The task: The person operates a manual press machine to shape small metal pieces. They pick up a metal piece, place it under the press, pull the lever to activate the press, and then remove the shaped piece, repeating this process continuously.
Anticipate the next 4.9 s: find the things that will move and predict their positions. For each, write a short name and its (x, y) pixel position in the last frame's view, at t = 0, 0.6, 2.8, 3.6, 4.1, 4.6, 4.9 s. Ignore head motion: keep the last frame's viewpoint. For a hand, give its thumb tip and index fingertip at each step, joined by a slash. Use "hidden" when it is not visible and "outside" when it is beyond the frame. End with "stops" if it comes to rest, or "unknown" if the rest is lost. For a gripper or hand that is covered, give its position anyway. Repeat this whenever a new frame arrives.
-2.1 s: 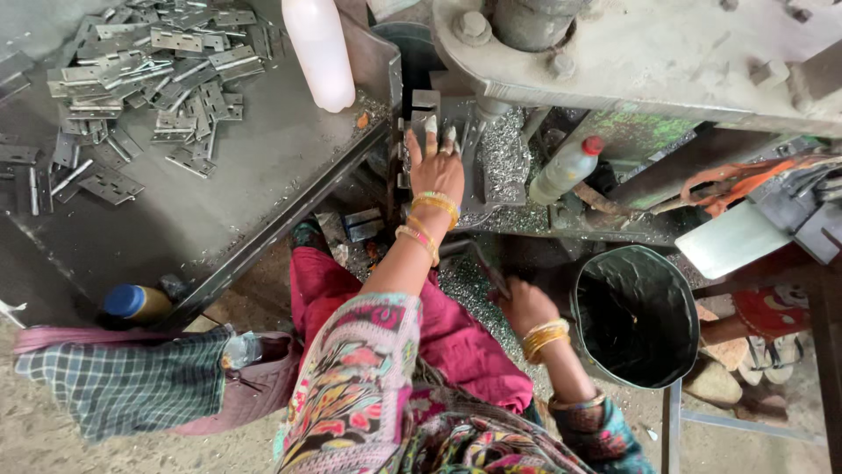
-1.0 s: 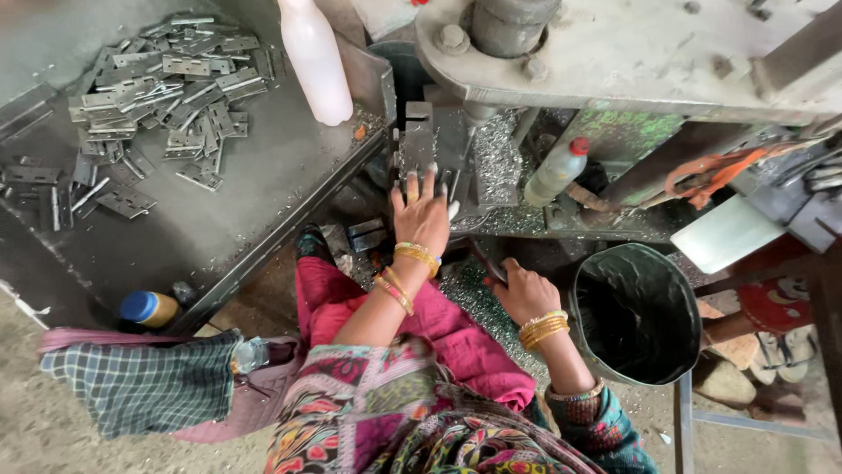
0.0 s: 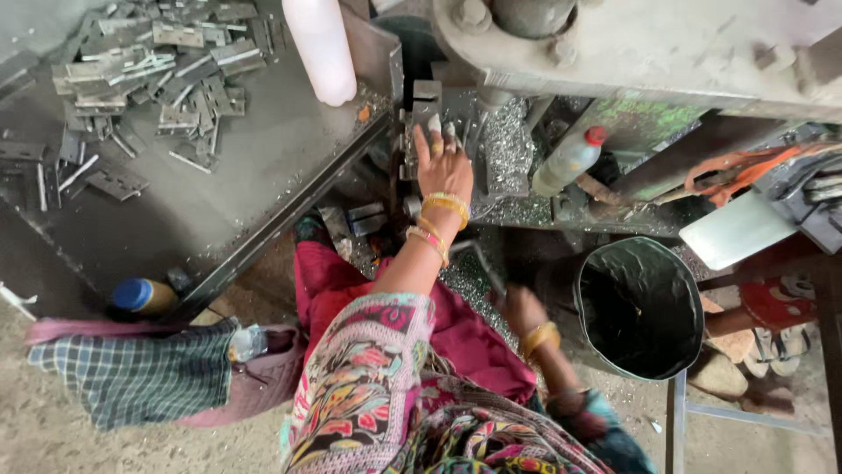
bent metal press lever: (489, 273) (493, 269) hidden (527, 273) hidden hidden hidden
steel hinge: (450, 136) (456, 116) hidden hidden hidden hidden hidden
steel hinge: hidden hidden hidden (492, 214) (524, 226) (523, 229) (537, 234)
left hand: (457, 157)/(452, 141) (460, 153)/(457, 142) (154, 157)/(147, 159) (470, 217)/(472, 199) (511, 236)/(509, 220) (513, 240)/(512, 224) (516, 237)/(515, 216)

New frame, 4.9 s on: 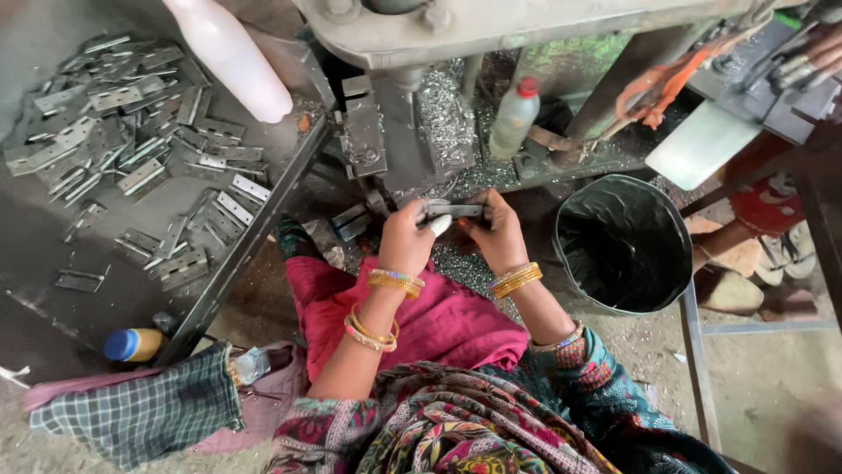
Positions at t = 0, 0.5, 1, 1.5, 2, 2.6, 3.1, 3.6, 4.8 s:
bent metal press lever: hidden (447, 230) (460, 259) (469, 256) (454, 253) hidden hidden (441, 214) (458, 246)
steel hinge: (455, 211) (387, 159) (380, 143) (390, 124) (372, 114) (441, 179) (446, 188) (395, 169) (387, 146)
left hand: (435, 219)/(431, 199) (405, 172)/(391, 166) (396, 168)/(387, 156) (398, 151)/(393, 132) (384, 142)/(380, 124) (420, 183)/(404, 177) (442, 198)/(427, 197) (408, 190)/(403, 176) (397, 170)/(389, 158)
right hand: (457, 221)/(469, 202) (468, 254)/(478, 242) (465, 280)/(477, 277) (470, 274)/(483, 263) (462, 273)/(475, 261) (450, 208)/(474, 176) (460, 215)/(467, 194) (459, 215)/(476, 188) (468, 272)/(484, 270)

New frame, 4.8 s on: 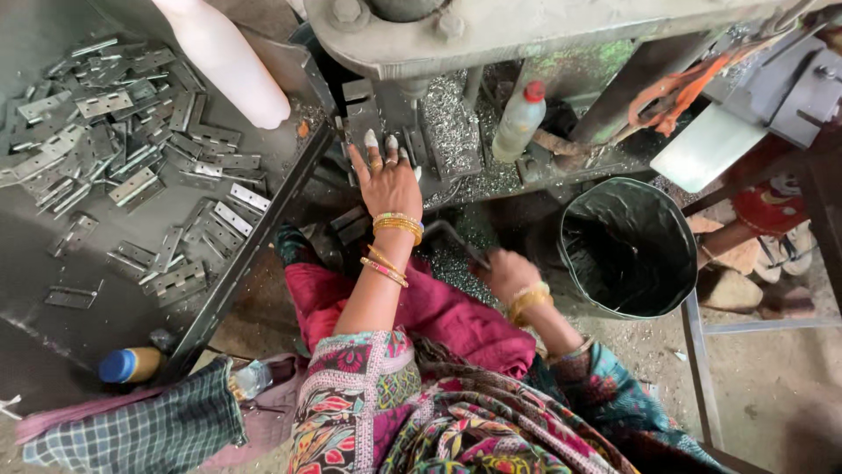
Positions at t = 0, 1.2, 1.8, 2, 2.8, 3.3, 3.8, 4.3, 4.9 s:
bent metal press lever: (464, 246) (459, 238) (444, 229) (446, 227) (443, 236) (443, 220) hidden hidden hidden
steel hinge: hidden hidden hidden hidden hidden (417, 169) (464, 195) stops
left hand: (406, 168)/(398, 157) (359, 156)/(350, 141) (246, 188)/(248, 179) (261, 186)/(265, 164) (262, 184)/(268, 173) (416, 173)/(408, 161) (452, 188)/(454, 183) (469, 194)/(467, 195) (465, 191)/(462, 185)
right hand: (473, 273)/(489, 271) (481, 257)/(491, 240) (460, 223)/(475, 213) (468, 229)/(472, 213) (462, 225)/(468, 215) (460, 216)/(472, 182) (474, 204)/(466, 176) (471, 213)/(467, 186) (481, 223)/(464, 188)

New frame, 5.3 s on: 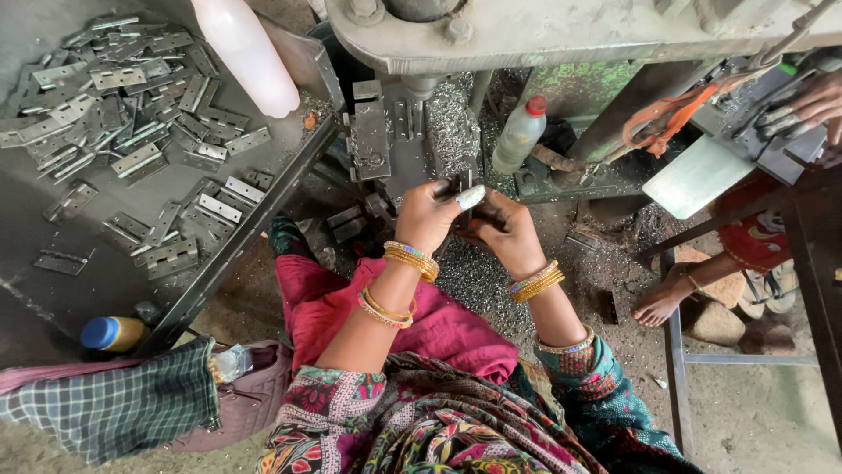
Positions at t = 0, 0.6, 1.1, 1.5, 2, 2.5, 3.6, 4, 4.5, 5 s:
bent metal press lever: hidden hidden (452, 235) (457, 243) (465, 258) (462, 249) (465, 257) (456, 239) (456, 235) (468, 263)
steel hinge: (468, 198) (474, 205) (393, 156) (402, 147) (399, 139) (397, 129) (396, 111) (410, 184) (405, 175) (403, 141)
left hand: (479, 194)/(469, 194) (467, 195)/(466, 200) (411, 174)/(392, 157) (425, 174)/(404, 161) (408, 168)/(406, 156) (406, 159)/(403, 152) (411, 151)/(408, 136) (426, 198)/(426, 183) (423, 197)/(409, 184) (413, 166)/(408, 148)
right hand: (480, 226)/(470, 196) (492, 224)/(485, 187) (467, 245)/(477, 218) (463, 262)/(480, 252) (472, 280)/(486, 280) (469, 280)/(486, 282) (469, 283)/(483, 268) (473, 236)/(486, 225) (465, 242)/(479, 230) (467, 284)/(482, 282)

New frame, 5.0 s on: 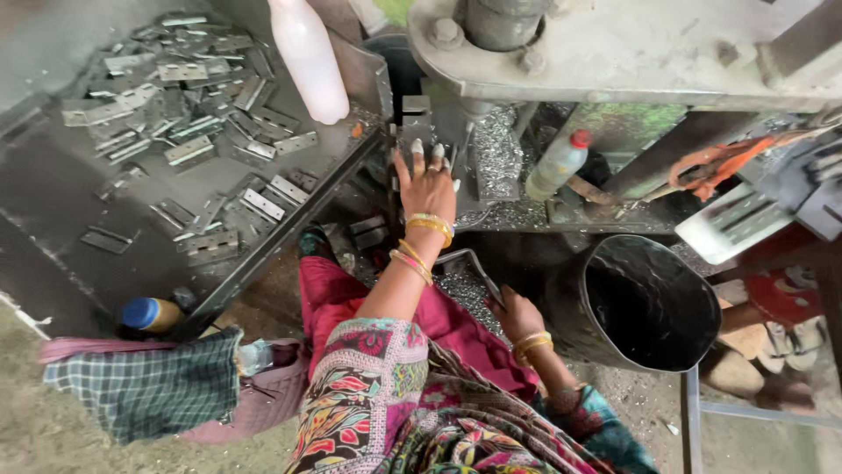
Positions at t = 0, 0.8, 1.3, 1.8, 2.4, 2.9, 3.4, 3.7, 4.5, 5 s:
bent metal press lever: (485, 278) (478, 282) (490, 260) (475, 243) hidden hidden (485, 254) (484, 248) (481, 277) (481, 270)
steel hinge: (435, 154) (424, 129) hidden hidden hidden hidden hidden hidden hidden hidden
steel hinge: hidden hidden hidden hidden (476, 211) (502, 213) (445, 171) (438, 172) (431, 144) (430, 129)
left hand: (444, 179)/(439, 161) (439, 162)/(435, 151) (368, 162)/(363, 147) (310, 174)/(289, 155) (474, 229)/(468, 193) (503, 218)/(494, 216) (450, 180)/(440, 167) (462, 195)/(441, 180) (440, 167)/(435, 147) (442, 173)/(440, 160)
right hand: (484, 299)/(498, 298) (488, 302)/(498, 296) (509, 268)/(522, 257) (491, 236)/(508, 231) (491, 245)/(493, 199) (511, 235)/(510, 194) (506, 248)/(518, 229) (495, 265)/(511, 242) (483, 299)/(496, 297) (484, 298)/(502, 298)

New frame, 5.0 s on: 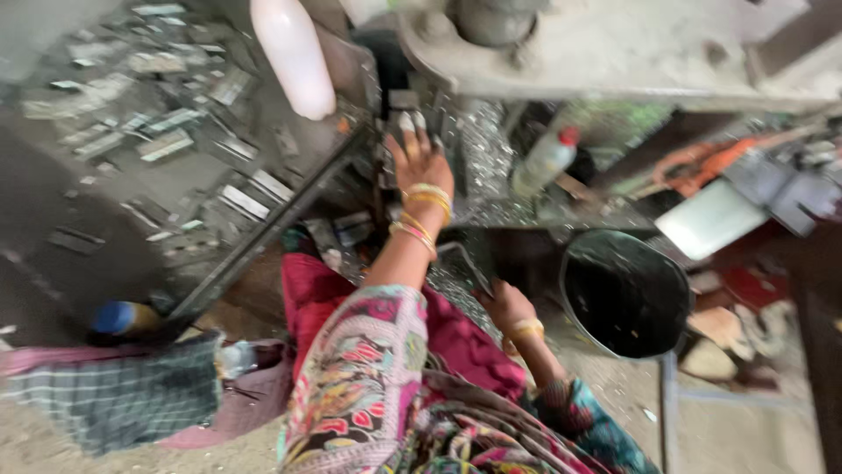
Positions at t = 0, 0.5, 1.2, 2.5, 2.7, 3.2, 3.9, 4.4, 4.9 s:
steel hinge: (424, 128) (425, 132) (435, 184) (424, 139) (424, 140) hidden hidden hidden hidden
steel hinge: (271, 186) (271, 186) (271, 186) (271, 186) (271, 186) (271, 186) (313, 153) (426, 186) (423, 160)
left hand: (436, 172)/(433, 159) (436, 170)/(433, 153) (452, 203)/(441, 189) (432, 178)/(428, 159) (430, 172)/(430, 154) (404, 171)/(398, 155) (319, 168)/(313, 155) (443, 203)/(429, 186) (443, 187)/(428, 174)
right hand: (476, 298)/(494, 297) (478, 302)/(497, 290) (494, 266)/(504, 249) (472, 297)/(487, 297) (476, 297)/(490, 297) (486, 303)/(496, 297) (491, 278)/(499, 269) (476, 287)/(496, 274) (478, 299)/(493, 296)

